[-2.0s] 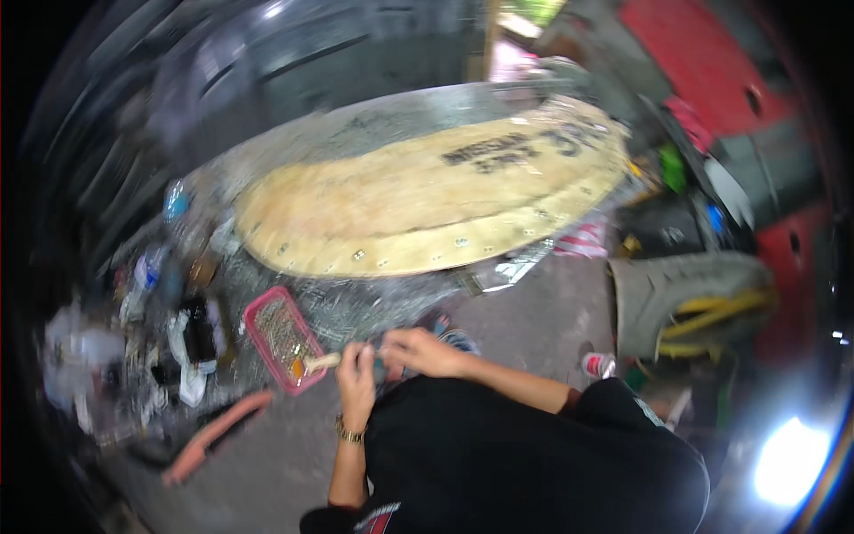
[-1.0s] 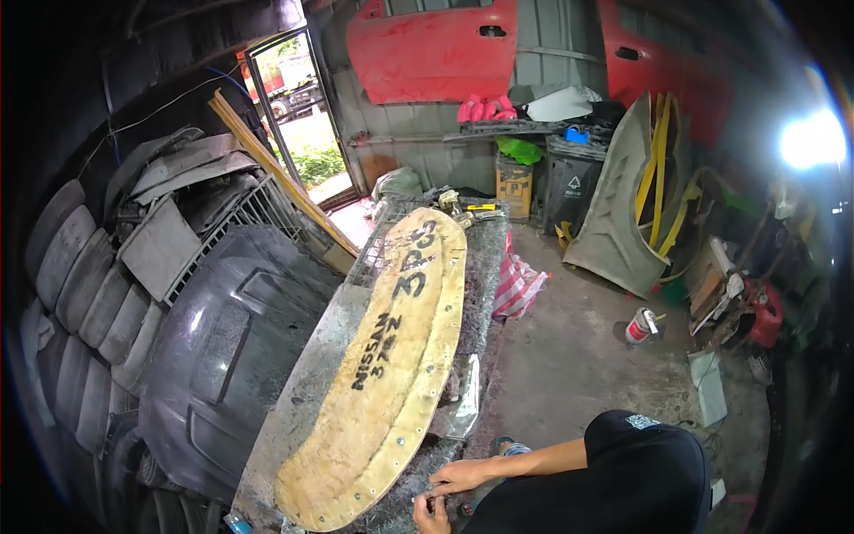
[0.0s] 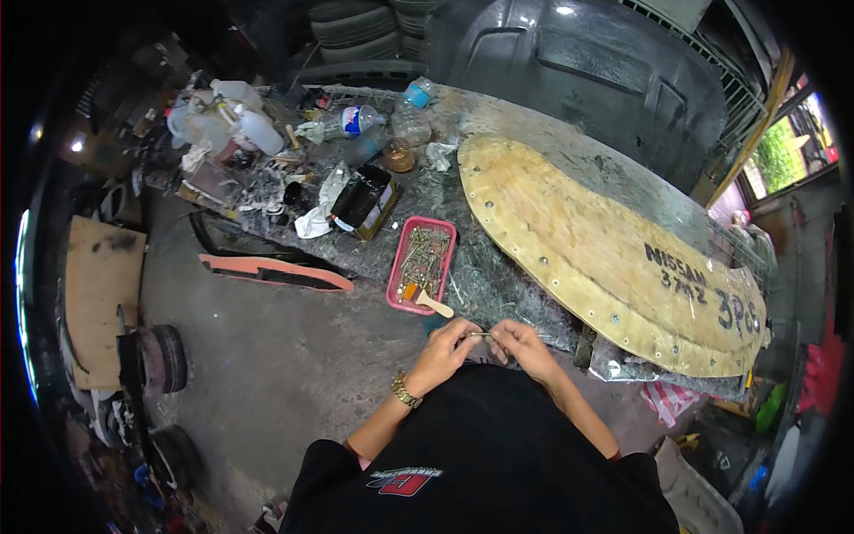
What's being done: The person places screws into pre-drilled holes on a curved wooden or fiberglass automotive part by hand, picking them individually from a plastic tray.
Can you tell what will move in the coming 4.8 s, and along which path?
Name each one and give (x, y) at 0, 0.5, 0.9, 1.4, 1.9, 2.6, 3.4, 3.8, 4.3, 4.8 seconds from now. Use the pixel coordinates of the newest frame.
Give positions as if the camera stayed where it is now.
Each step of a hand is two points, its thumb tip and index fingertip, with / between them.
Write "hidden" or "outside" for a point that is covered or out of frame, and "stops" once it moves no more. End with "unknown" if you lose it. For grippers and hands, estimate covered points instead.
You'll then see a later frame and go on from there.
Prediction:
metal bolt: (482, 334) (379, 296) (369, 304) (375, 290) (456, 302) (610, 459) hidden hidden hidden hidden
small metal washer: hidden hidden hidden (433, 240) (465, 311) hidden hidden (709, 441) (738, 403) (737, 395)
left hand: (480, 337)/(477, 333) (372, 299)/(378, 301) (363, 308)/(367, 309) (370, 294)/(374, 295) (448, 302)/(456, 298) (610, 459)/(608, 460) (709, 399)/(707, 398) (718, 355)/(716, 352) (701, 354)/(698, 346) (708, 366)/(704, 357)
right hand: (497, 332)/(492, 339) (439, 246)/(441, 248) (444, 243)/(448, 245) (440, 241)/(441, 242) (466, 305)/(469, 319) (607, 481)/(599, 480) (671, 482)/(672, 481) (712, 440)/(710, 439) (740, 402)/(740, 402) (738, 395)/(737, 395)

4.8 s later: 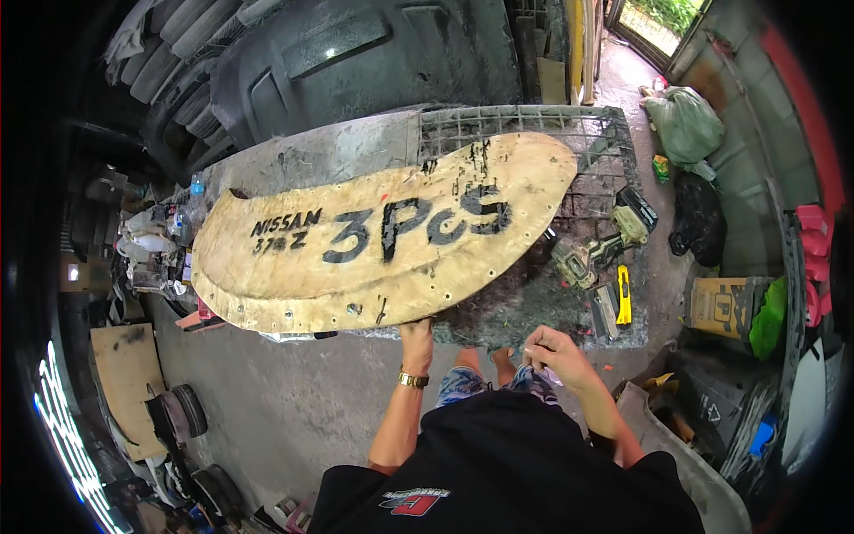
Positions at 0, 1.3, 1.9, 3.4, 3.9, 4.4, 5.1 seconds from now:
small metal washer: (527, 350) (493, 333) (493, 328) (481, 326) (491, 324) (443, 277) (436, 285)
left hand: (429, 309)/(424, 296) (436, 352)/(429, 335) (438, 362)/(432, 340) (427, 301)/(434, 299) (433, 296)/(446, 293) stops
right hand: (528, 349)/(529, 350) (498, 334)/(501, 336) (499, 328)/(500, 331) (482, 327)/(486, 327) (494, 329)/(497, 329) (452, 271)/(457, 271) (459, 283)/(459, 277)

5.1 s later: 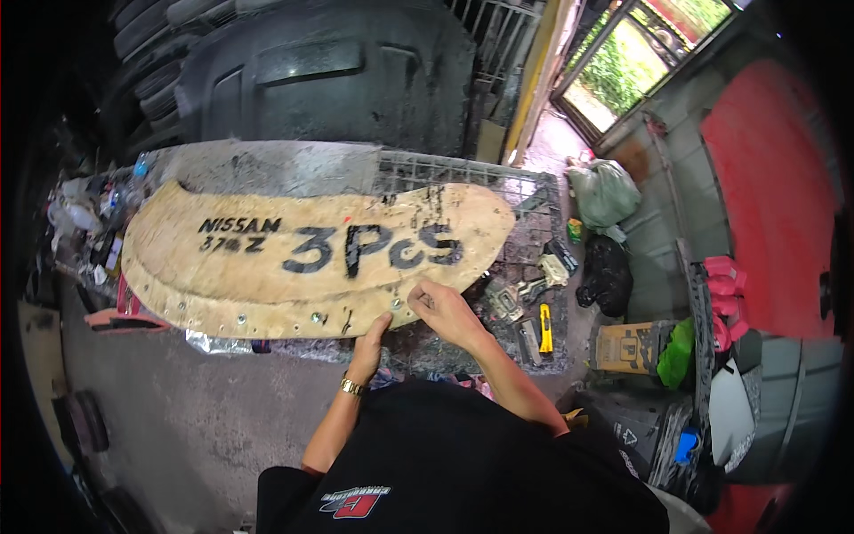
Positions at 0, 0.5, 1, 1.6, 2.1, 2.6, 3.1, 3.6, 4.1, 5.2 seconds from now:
left hand: (385, 315)/(393, 316) (388, 316)/(394, 312) (392, 314)/(399, 313) (394, 313)/(400, 310) (395, 314)/(403, 312) (395, 312)/(403, 312) (392, 314)/(401, 313) (382, 313)/(389, 305) (378, 308)/(385, 299) (378, 311)/(383, 300)
right hand: (420, 303)/(419, 298) (448, 314)/(444, 317) (416, 297)/(413, 288) (399, 301)/(412, 293) (422, 309)/(418, 315) (427, 309)/(416, 309) (424, 316)/(414, 316) (388, 298)/(397, 288) (383, 300)/(400, 292) (408, 296)/(399, 317)

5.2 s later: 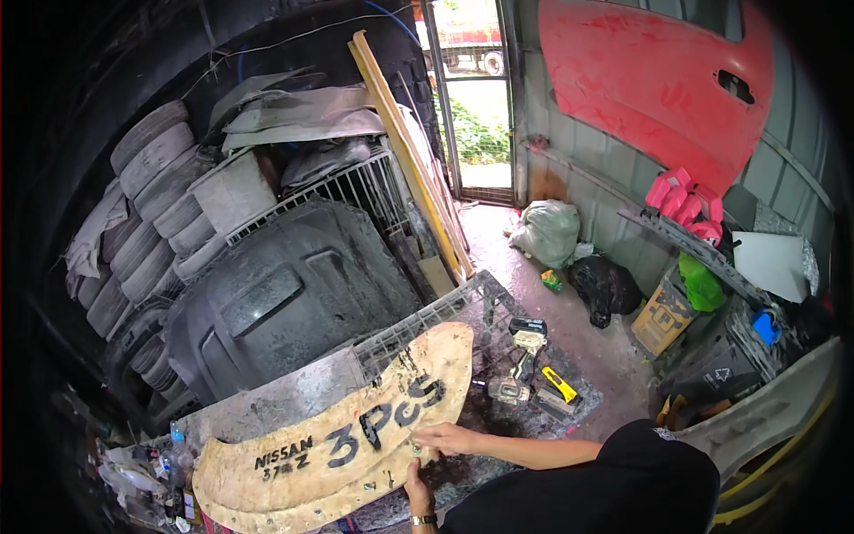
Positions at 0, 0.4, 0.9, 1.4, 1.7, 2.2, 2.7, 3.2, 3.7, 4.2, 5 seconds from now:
left hand: (414, 461)/(416, 452) (418, 456)/(428, 451) (424, 455)/(433, 450) (424, 453)/(430, 446) (429, 449)/(433, 441) (432, 445)/(436, 437) (434, 448)/(439, 440) (428, 462)/(444, 457) (428, 463)/(442, 459) (437, 481)/(442, 478) outside
right hand: (418, 439)/(426, 456) (428, 434)/(422, 438) (432, 445)/(427, 445) (419, 444)/(421, 435) (418, 445)/(423, 435) (419, 438)/(428, 430) (422, 440)/(428, 433) (423, 445)/(422, 437) (428, 448)/(427, 439) (456, 457)/(462, 447) outside

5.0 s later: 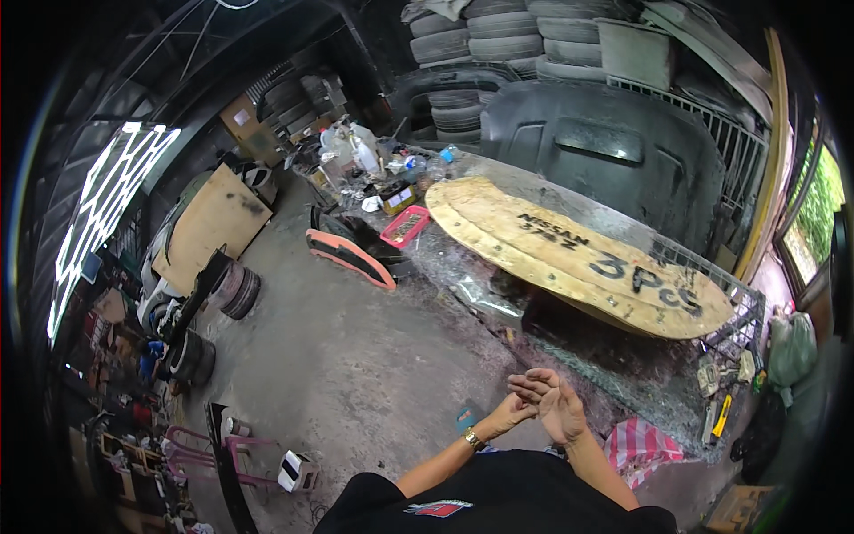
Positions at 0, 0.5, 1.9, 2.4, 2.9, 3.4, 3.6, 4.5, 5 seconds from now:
metal bolt: hidden hidden hidden hidden hidden hidden (411, 204) (391, 185) (381, 195)
left hand: (539, 406)/(541, 401) (393, 381)/(395, 394) (371, 236)/(373, 221) (406, 221)/(410, 222) (413, 235)/(414, 237) (415, 222)/(416, 221) (408, 203)/(412, 202) (390, 182)/(394, 184) (379, 193)/(381, 195)
right hand: (562, 379)/(533, 372) (411, 359)/(413, 372) (414, 250)/(415, 255) (397, 245)/(402, 250) (390, 248)/(395, 253) (396, 240)/(401, 244) (397, 227)/(401, 231) (404, 211)/(409, 212) (398, 245)/(400, 244)

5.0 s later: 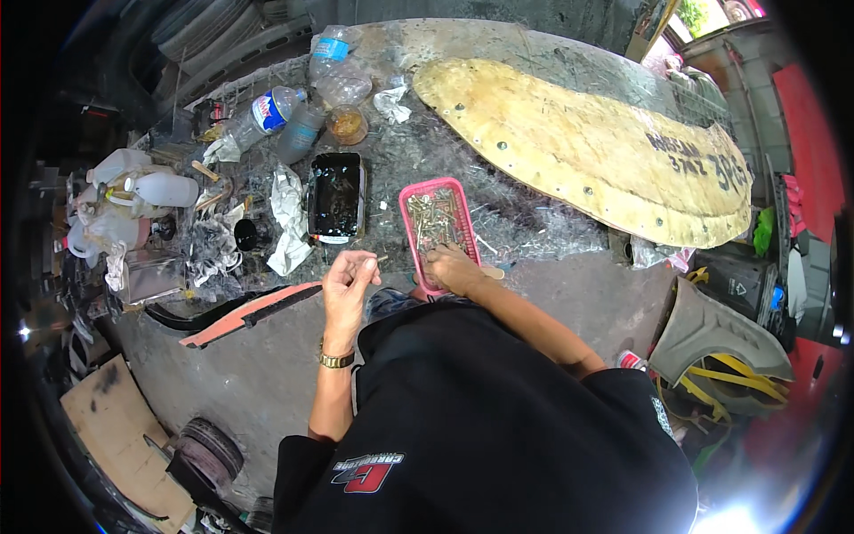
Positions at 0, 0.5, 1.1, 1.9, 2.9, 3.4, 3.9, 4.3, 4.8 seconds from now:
metal bolt: (382, 259) (375, 264) (397, 255) (441, 245) (436, 253) (440, 250) stops
left hand: (373, 260)/(374, 259) (368, 265)/(370, 263) (396, 259)/(399, 247) (431, 247)/(432, 241) (425, 247)/(426, 247) (427, 244)/(428, 247) (428, 241)/(431, 253) (432, 243)/(433, 244) (439, 254)/(441, 252)
right hand: (435, 276)/(430, 272) (437, 273)/(432, 262) (440, 221)/(432, 214) (456, 238)/(451, 251) (453, 252)/(446, 256) (454, 250)/(451, 251) (452, 255)/(450, 259) (460, 254)/(451, 253) (452, 250)/(439, 245)

